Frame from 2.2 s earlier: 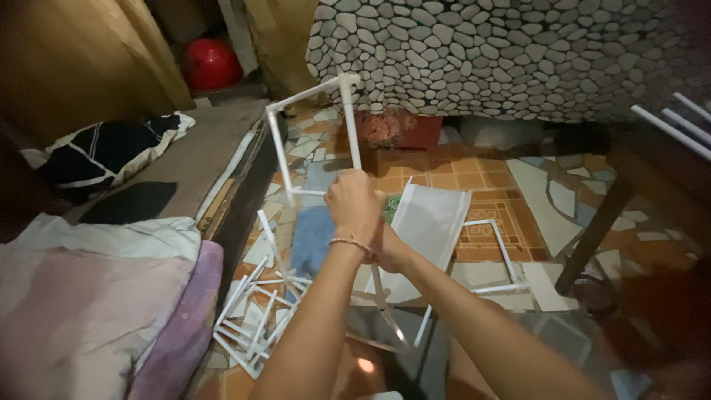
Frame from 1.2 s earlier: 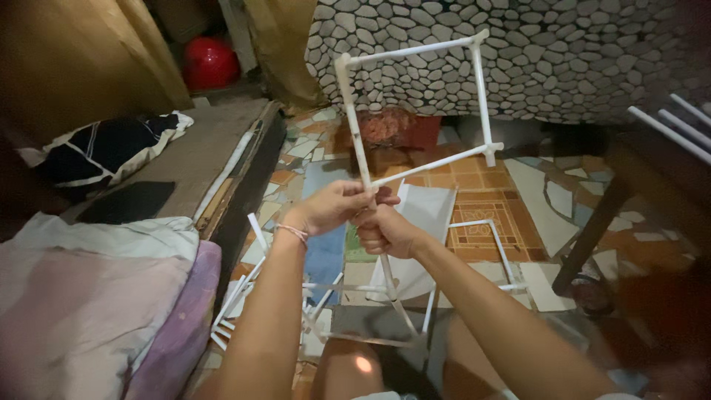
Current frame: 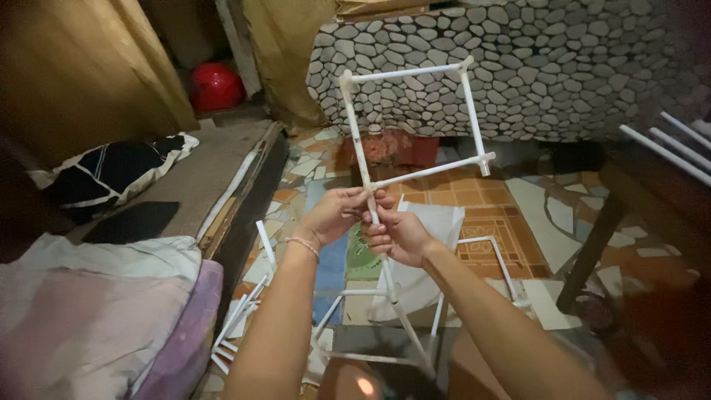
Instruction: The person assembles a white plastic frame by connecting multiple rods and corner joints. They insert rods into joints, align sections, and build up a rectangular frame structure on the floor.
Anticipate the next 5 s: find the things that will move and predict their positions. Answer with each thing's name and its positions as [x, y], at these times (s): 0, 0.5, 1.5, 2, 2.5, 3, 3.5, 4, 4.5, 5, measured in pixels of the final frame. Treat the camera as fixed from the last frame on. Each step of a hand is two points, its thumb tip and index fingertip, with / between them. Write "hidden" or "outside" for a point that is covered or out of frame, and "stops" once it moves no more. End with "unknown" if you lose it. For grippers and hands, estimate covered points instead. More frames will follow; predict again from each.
white plastic rectangular frame section: [416, 123] [409, 116] [416, 117] [416, 127] [413, 119] [386, 132] [329, 142] [306, 131] [294, 130] [294, 145]
white plastic rack frame with fabric shelf: [342, 292] [339, 282] [345, 283] [345, 283] [344, 287] [348, 282] [348, 283] [345, 280] [345, 278] [351, 285]
left hand: [366, 191]/[382, 196] [368, 159]/[376, 169] [379, 171]/[385, 184] [380, 181]/[381, 188] [365, 152]/[390, 156] [384, 143]/[383, 171] [387, 150]/[379, 170] [382, 158]/[377, 172] [383, 153]/[371, 170] [380, 193]/[380, 196]
right hand: [376, 205]/[369, 218] [371, 194]/[366, 206] [378, 196]/[370, 202] [381, 199]/[368, 212] [382, 197]/[385, 218] [389, 192]/[386, 214] [387, 200]/[376, 219] [370, 207]/[367, 209] [379, 196]/[377, 206] [377, 209]/[383, 220]

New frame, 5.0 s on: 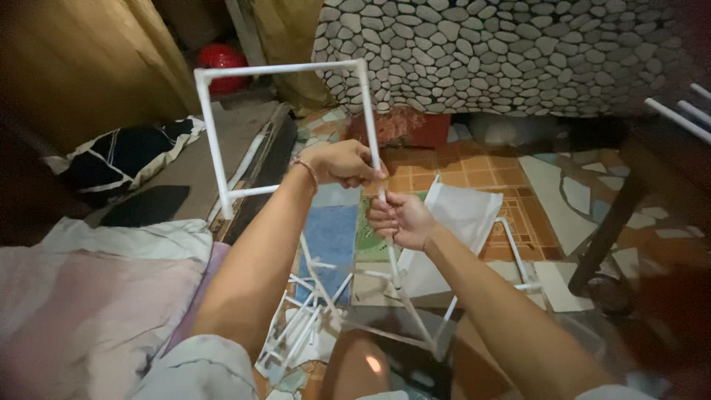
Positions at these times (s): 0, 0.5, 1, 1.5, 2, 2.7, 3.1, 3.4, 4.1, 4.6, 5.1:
white plastic rectangular frame section: [292, 130] [303, 123] [301, 121] [284, 123] [368, 82] [440, 69] [442, 77] [407, 110] [410, 110] [383, 119] [388, 128]
left hand: [382, 178]/[382, 181] [394, 165]/[372, 159] [382, 160]/[384, 175] [376, 160]/[384, 153] [378, 148]/[363, 151] [385, 150]/[389, 167] [394, 143]/[392, 160] [390, 147]/[381, 157] [378, 149]/[397, 164] [393, 150]/[403, 167] [397, 156]/[403, 162]
right hand: [379, 195]/[386, 206] [387, 184]/[377, 194] [389, 177]/[382, 195] [385, 180]/[382, 196] [376, 182]/[370, 195] [384, 175]/[387, 193] [382, 171]/[375, 177] [383, 180]/[375, 176] [388, 171]/[389, 190] [388, 172]/[378, 182] [396, 175]/[387, 189]

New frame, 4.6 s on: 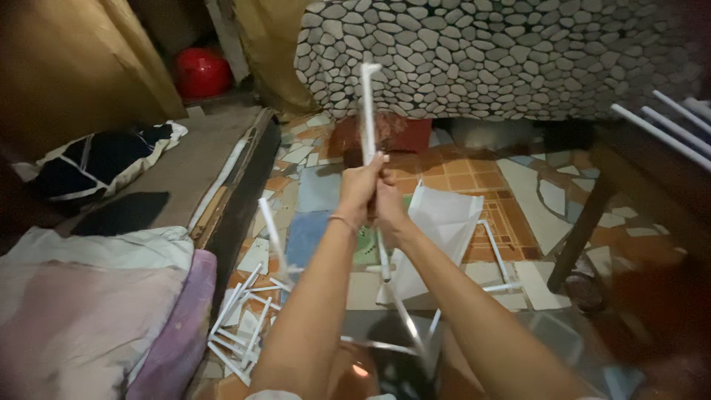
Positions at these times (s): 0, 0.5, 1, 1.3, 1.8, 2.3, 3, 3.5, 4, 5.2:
white plastic rectangular frame section: [369, 124] [373, 133] [344, 164] [318, 122] [364, 184] [334, 157] [357, 145] [415, 146] [479, 173] [485, 258]
white plastic rack frame with fabric shelf: [347, 270] [345, 272] [342, 275] [350, 278] [346, 236] [344, 233] [348, 219] [352, 226] [313, 206] [304, 200]
left hand: [379, 155]/[389, 172] [383, 160]/[389, 166] [384, 158]/[376, 159] [350, 134]/[346, 134] [365, 168]/[385, 177] [375, 179]/[370, 181] [408, 173]/[398, 183] [431, 187]/[416, 203] [368, 147]/[360, 165] [353, 156]/[345, 163]
right hand: [374, 176]/[365, 187] [383, 180]/[374, 193] [383, 180]/[368, 190] [359, 180]/[348, 193] [398, 158]/[384, 173] [398, 147]/[394, 151] [391, 141]/[396, 149] [423, 147]/[431, 152] [475, 195]/[476, 201] [481, 292]/[484, 290]

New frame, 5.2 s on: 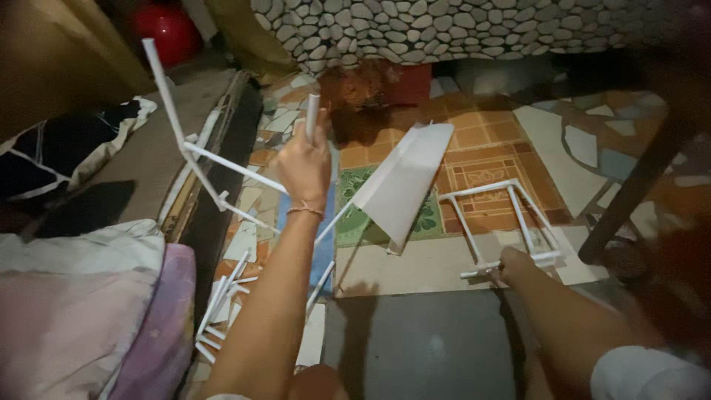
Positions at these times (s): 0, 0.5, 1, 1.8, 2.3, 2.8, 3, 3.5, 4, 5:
white plastic rectangular frame section: [500, 230] [510, 249] stops
white plastic rack frame with fabric shelf: [261, 183] [275, 164] [313, 170] [335, 195] [343, 197] [349, 203] [347, 212] [348, 213] [346, 211] [342, 204]
left hand: [321, 118]/[313, 128] [346, 92]/[337, 114] [374, 59]/[371, 99] [386, 121]/[379, 128] [400, 114]/[389, 115] [356, 143]/[366, 159] [381, 140]/[398, 152] [359, 135]/[387, 146] [389, 142]/[406, 143] [379, 133]/[404, 131]
right hand: [496, 270]/[500, 266] [364, 211]/[367, 185] [367, 220]/[360, 212] [391, 163]/[393, 185] [405, 147]/[405, 178] [402, 156]/[390, 174] [398, 159]/[393, 179] [391, 166]/[389, 184] [397, 159]/[402, 173] [394, 150]/[392, 170]

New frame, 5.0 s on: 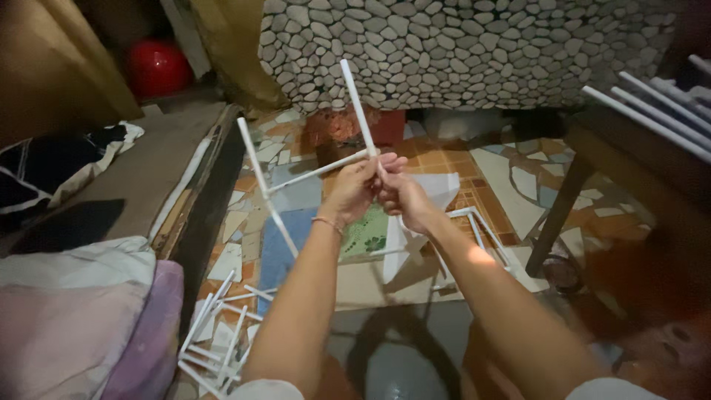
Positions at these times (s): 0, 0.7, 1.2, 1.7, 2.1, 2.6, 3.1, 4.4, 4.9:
white plastic rack frame with fabric shelf: [342, 213] [343, 217] [339, 220] [345, 209] [362, 204] [379, 210] [392, 232] [398, 235] [397, 239]
left hand: [374, 157]/[392, 157] [377, 157]/[385, 162] [369, 163]/[381, 171] [330, 172]/[332, 179] [309, 203]/[300, 203] [314, 201]/[311, 201] [327, 210]/[329, 204] [351, 192]/[350, 196] [351, 197]/[338, 197]
right hand: [383, 171]/[382, 187] [382, 171]/[382, 182] [374, 183]/[363, 191] [389, 173]/[388, 191] [412, 165]/[405, 185] [330, 187]/[326, 171] [318, 195]/[344, 193] [324, 192]/[345, 189] [323, 192]/[339, 191]

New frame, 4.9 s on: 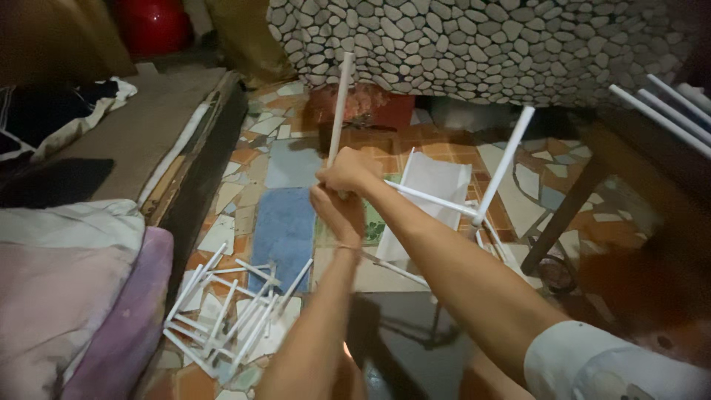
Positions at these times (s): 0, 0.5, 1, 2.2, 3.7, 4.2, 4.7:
white plastic rack frame with fabric shelf: [394, 230] [396, 226] [395, 225] [341, 195] [335, 189] stops
left hand: [350, 183]/[336, 182] [354, 166]/[333, 168] [328, 179]/[333, 183] [292, 169]/[249, 168] [392, 159]/[390, 160] [391, 162]/[381, 164] [390, 160]/[384, 164]
right hand: [321, 175]/[338, 176] [317, 168]/[340, 165] [317, 168]/[334, 167] [382, 196]/[385, 210] [370, 193]/[375, 184] [368, 184]/[367, 195] [369, 172]/[363, 185]

